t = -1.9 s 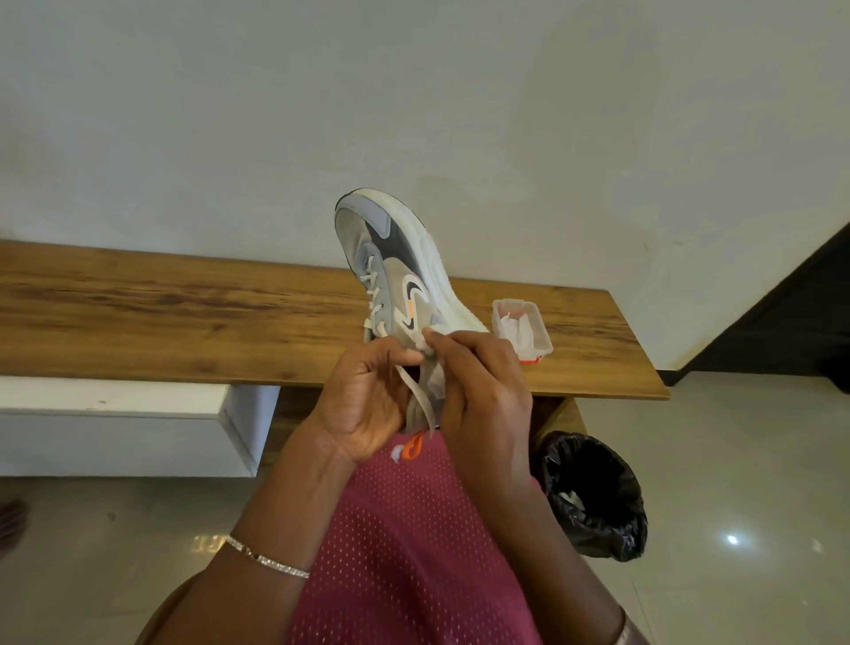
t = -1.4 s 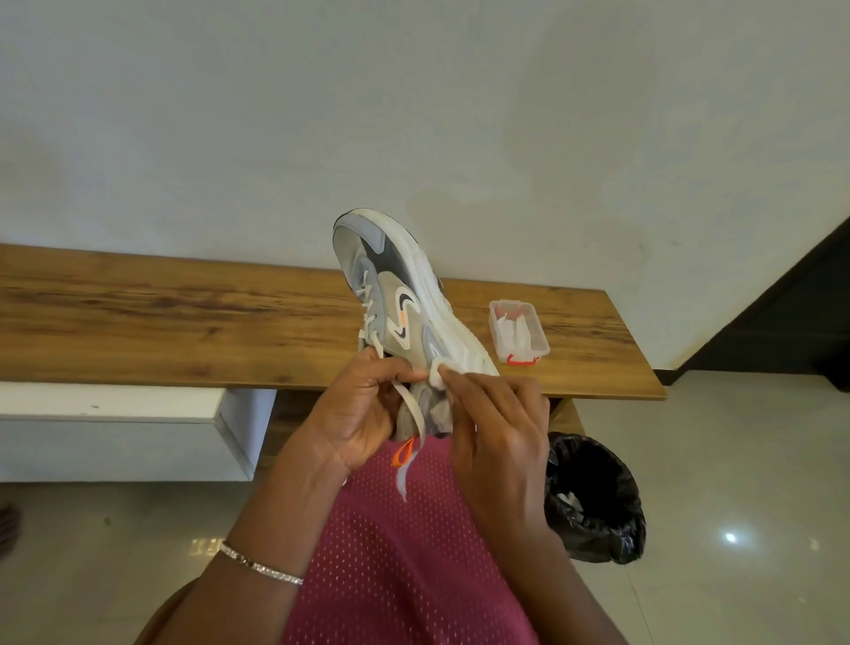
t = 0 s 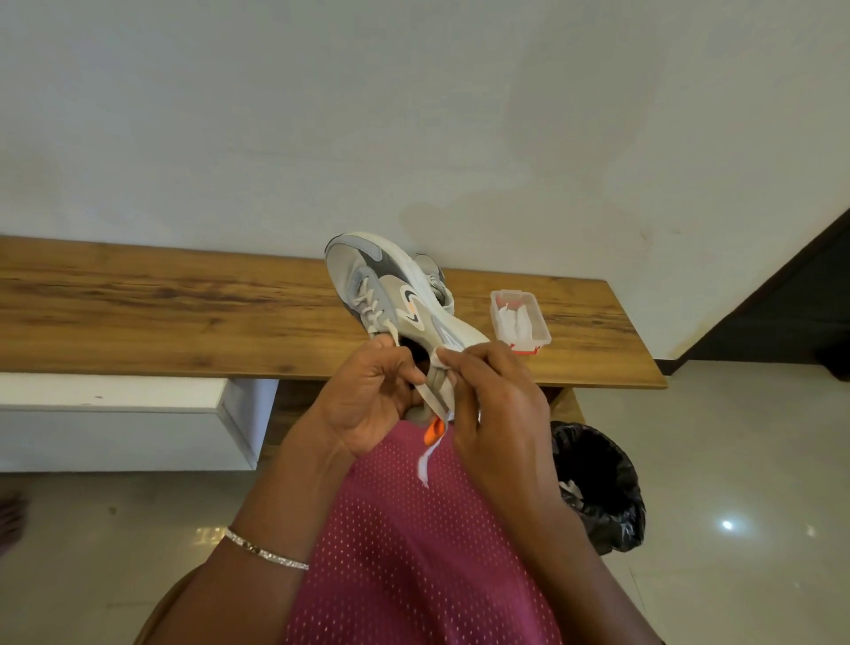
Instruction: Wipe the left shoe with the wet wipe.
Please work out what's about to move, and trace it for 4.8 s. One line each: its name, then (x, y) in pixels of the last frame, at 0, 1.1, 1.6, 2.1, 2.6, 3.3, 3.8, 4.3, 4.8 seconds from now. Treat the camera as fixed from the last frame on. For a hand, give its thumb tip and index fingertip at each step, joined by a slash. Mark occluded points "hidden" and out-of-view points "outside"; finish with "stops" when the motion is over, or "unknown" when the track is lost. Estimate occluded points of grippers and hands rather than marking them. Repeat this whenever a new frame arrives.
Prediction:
white wet wipe: (440, 366) (459, 372) (445, 371) (447, 380) (441, 376) (453, 370) (455, 367) (450, 328) (476, 337)
left hand: (424, 378)/(442, 354) (437, 376)/(442, 345) (436, 360)/(445, 329) (434, 355)/(442, 325) (433, 336)/(441, 328) (431, 317)/(438, 312) (420, 316)/(413, 302) (424, 325)/(419, 308) (427, 326)/(418, 309)
right hand: (458, 380)/(447, 353) (471, 395)/(467, 372) (465, 381)/(454, 358) (461, 385)/(451, 363) (452, 395)/(449, 371) (468, 374)/(466, 360) (462, 376)/(463, 363) (460, 341)/(459, 330) (491, 335)/(489, 323)

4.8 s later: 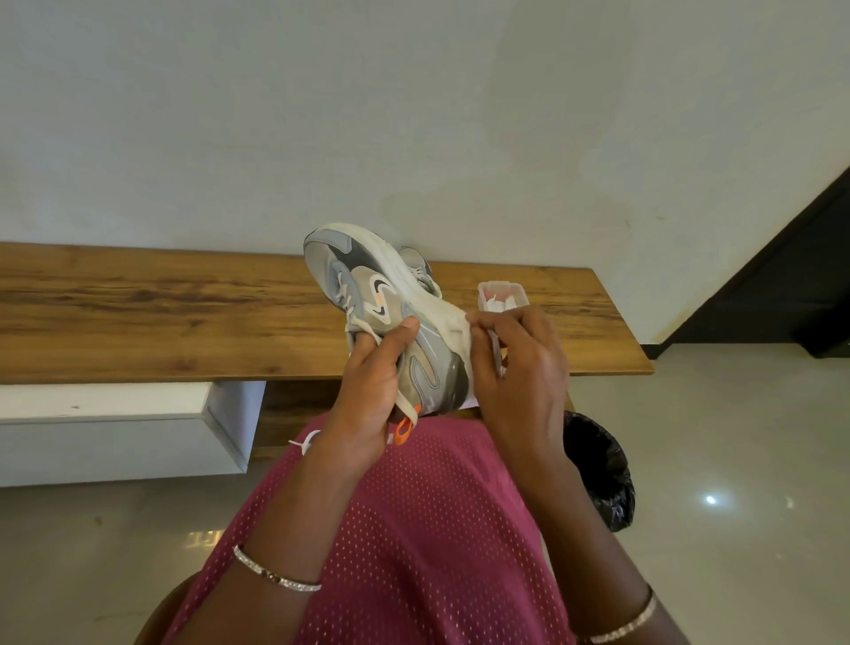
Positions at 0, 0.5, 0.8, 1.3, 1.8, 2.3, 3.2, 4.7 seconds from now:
grey and white sneaker: (392, 306) (386, 306) (392, 310) (390, 309) (394, 312) (407, 311) (394, 322) (367, 313)
white wet wipe: (466, 332) (467, 361) (456, 337) (468, 363) (458, 351) (465, 346) (455, 348) (402, 339)
left hand: (416, 323)/(406, 305) (408, 326)/(398, 304) (416, 333)/(406, 308) (409, 331)/(397, 304) (405, 335)/(399, 309) (419, 342)/(418, 313) (416, 349)/(408, 321) (398, 351)/(414, 329)
right hand: (481, 330)/(479, 318) (480, 367)/(479, 349) (463, 318)/(456, 308) (477, 368)/(475, 351) (473, 357)/(467, 338) (475, 344)/(470, 325) (467, 343)/(459, 324) (411, 344)/(398, 330)

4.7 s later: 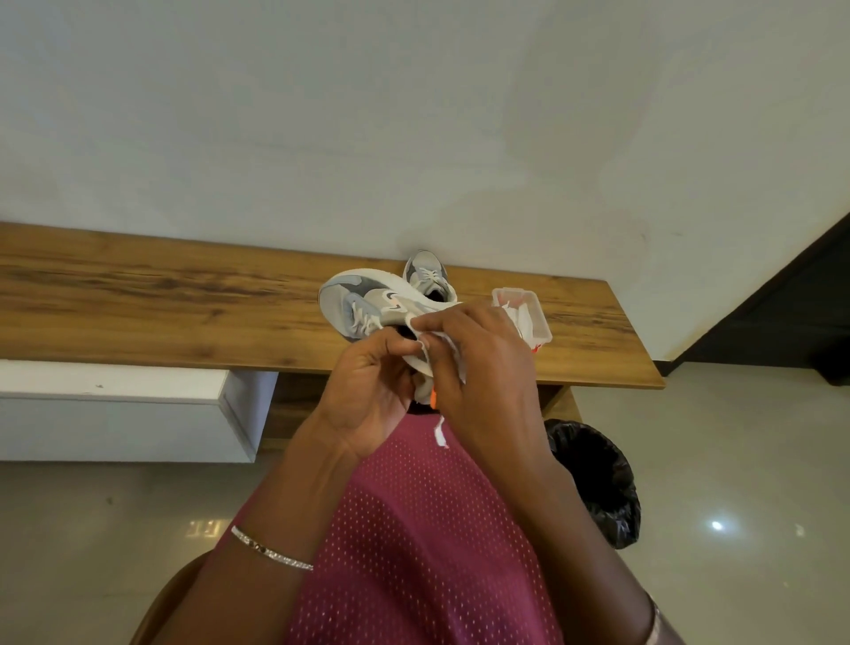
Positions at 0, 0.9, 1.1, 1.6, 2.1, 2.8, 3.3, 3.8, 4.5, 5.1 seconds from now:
grey and white sneaker: (390, 307) (392, 309) (390, 311) (385, 309) (419, 327) (430, 331) (439, 334) (411, 320) (431, 345) (425, 354)
white wet wipe: (422, 334) (448, 385) (450, 370) (450, 419) (464, 369) (485, 337) (475, 361) (483, 330) (486, 327) (486, 350)
left hand: (419, 344)/(434, 326) (401, 298)/(443, 312) (423, 302)/(458, 320) (421, 297)/(447, 311) (411, 302)/(447, 311) (451, 340)/(461, 341) (442, 321)/(445, 331) (445, 329)/(439, 333) (443, 332)/(441, 331) (433, 331)/(430, 334)
right hand: (431, 339)/(419, 325) (442, 392)/(440, 373) (447, 365)/(443, 349) (439, 427)/(431, 412) (470, 368)/(475, 343) (491, 336)/(499, 323) (472, 356)/(483, 356) (477, 322)/(478, 318) (502, 323)/(497, 313) (503, 352)/(499, 341)

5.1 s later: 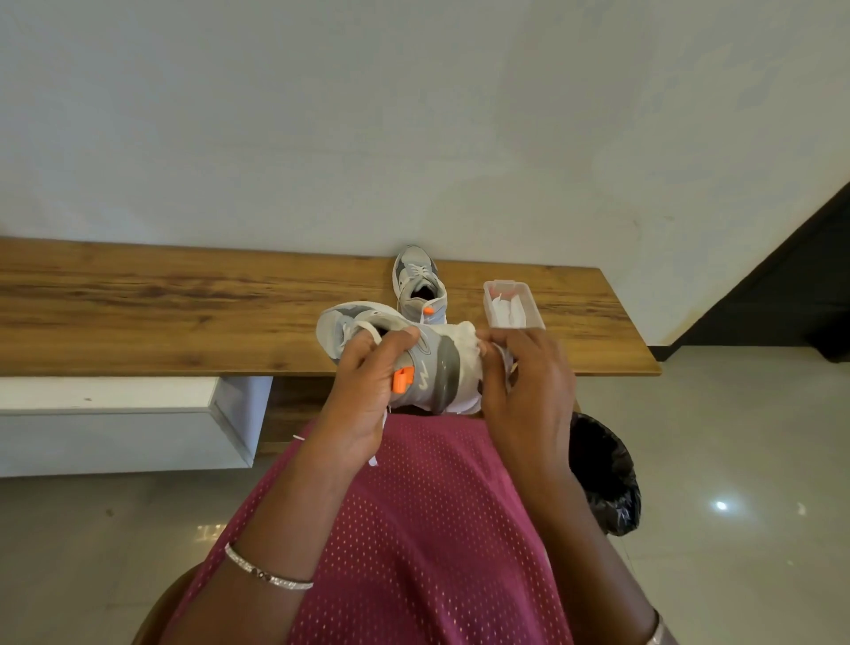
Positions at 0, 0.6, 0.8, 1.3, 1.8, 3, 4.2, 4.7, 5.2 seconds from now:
grey and white sneaker: (409, 354) (406, 354) (398, 351) (400, 357) (407, 339) (423, 349) (420, 352) (416, 343) (428, 352)
white wet wipe: (471, 347) (463, 345) (461, 361) (460, 343) (413, 361) (458, 327) (461, 355) (439, 371) (481, 316)
left hand: (416, 331)/(414, 333) (430, 329)/(439, 338) (423, 327)/(430, 346) (430, 314)/(437, 351) (382, 302)/(444, 343) (392, 287)/(446, 313) (410, 302)/(446, 321) (416, 320)/(431, 325) (424, 326)/(428, 331)
right hand: (488, 348)/(484, 338) (452, 331)/(451, 324) (443, 354)/(450, 347) (452, 336)/(448, 326) (432, 381)/(417, 359) (465, 334)/(469, 321) (462, 357)/(465, 349) (442, 387)/(448, 377) (493, 313)/(494, 305)

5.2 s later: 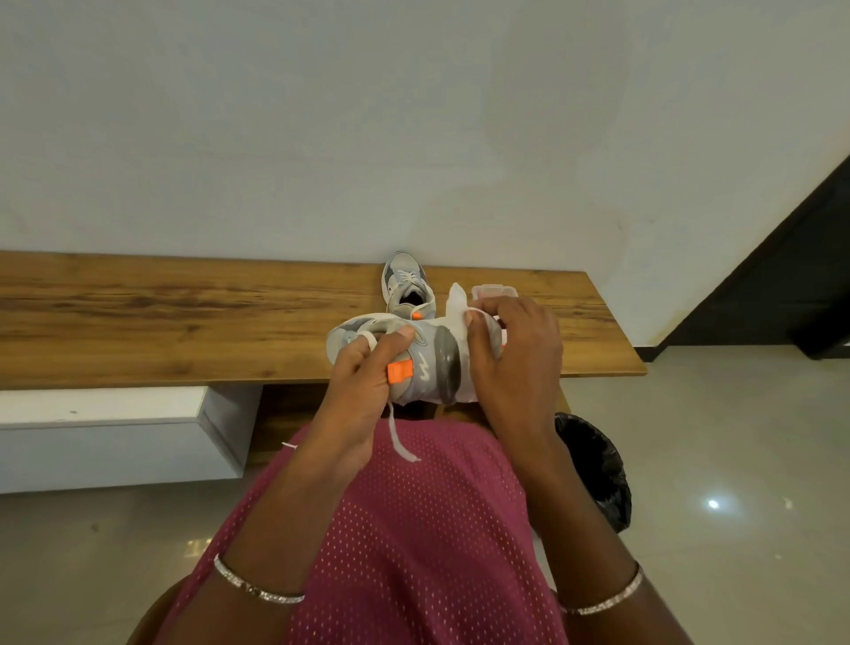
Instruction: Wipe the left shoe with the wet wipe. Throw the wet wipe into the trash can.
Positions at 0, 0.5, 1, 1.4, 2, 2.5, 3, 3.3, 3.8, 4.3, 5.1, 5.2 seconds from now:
grey and white sneaker: (414, 355) (415, 370) (413, 376) (412, 366) (405, 346) (407, 343) (403, 331) (398, 340) (391, 340) (334, 312) (350, 307) (352, 309)
white wet wipe: (465, 319) (472, 334) (464, 339) (455, 342) (406, 361) (372, 370) (384, 326) (403, 351) (427, 346) (404, 314) (354, 335) (356, 335)
left hand: (409, 329)/(414, 334) (408, 333)/(411, 345) (401, 325)/(398, 340) (393, 322)/(417, 340) (374, 312)/(395, 338) (366, 303)/(396, 331) (367, 305)/(401, 328) (366, 296)/(393, 317) (363, 302)/(385, 312) (352, 346)/(336, 358) (345, 392)/(351, 357) (343, 399)/(351, 362)
right hand: (477, 315)/(478, 308) (481, 336)/(482, 329) (474, 345)/(479, 337) (455, 354)/(464, 345) (415, 379)/(412, 371) (386, 387)/(380, 379) (404, 345)/(401, 335) (425, 363)/(422, 350) (441, 370)/(436, 354) (419, 308)/(406, 291) (373, 346)/(363, 332) (374, 348)/(363, 334)

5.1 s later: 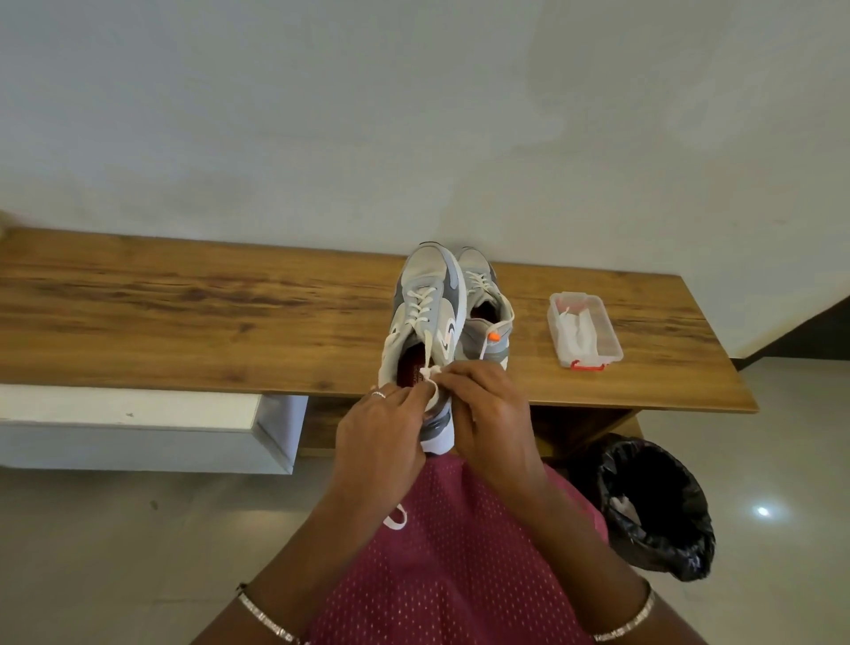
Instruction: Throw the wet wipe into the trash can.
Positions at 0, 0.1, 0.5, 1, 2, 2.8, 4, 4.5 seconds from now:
grey and white sneaker: (425, 335) (426, 335) (417, 324) (417, 318) stops
white wet wipe: (432, 375) (434, 375) (435, 321) (433, 336) (400, 338) (414, 341) (470, 300) (470, 311)
left hand: (419, 442)/(427, 401) (414, 446)/(426, 405) (405, 407)/(418, 382) (416, 385)/(424, 358) (391, 337)/(384, 328) (416, 343)/(392, 320) (490, 346)/(485, 337) (491, 356)/(485, 329)
right hand: (453, 390)/(443, 373) (455, 391)/(443, 374) (442, 336)/(437, 325) (448, 343)/(435, 331) (418, 343)/(403, 337) (424, 342)/(411, 335) (472, 300)/(469, 296) (486, 312)/(473, 311)

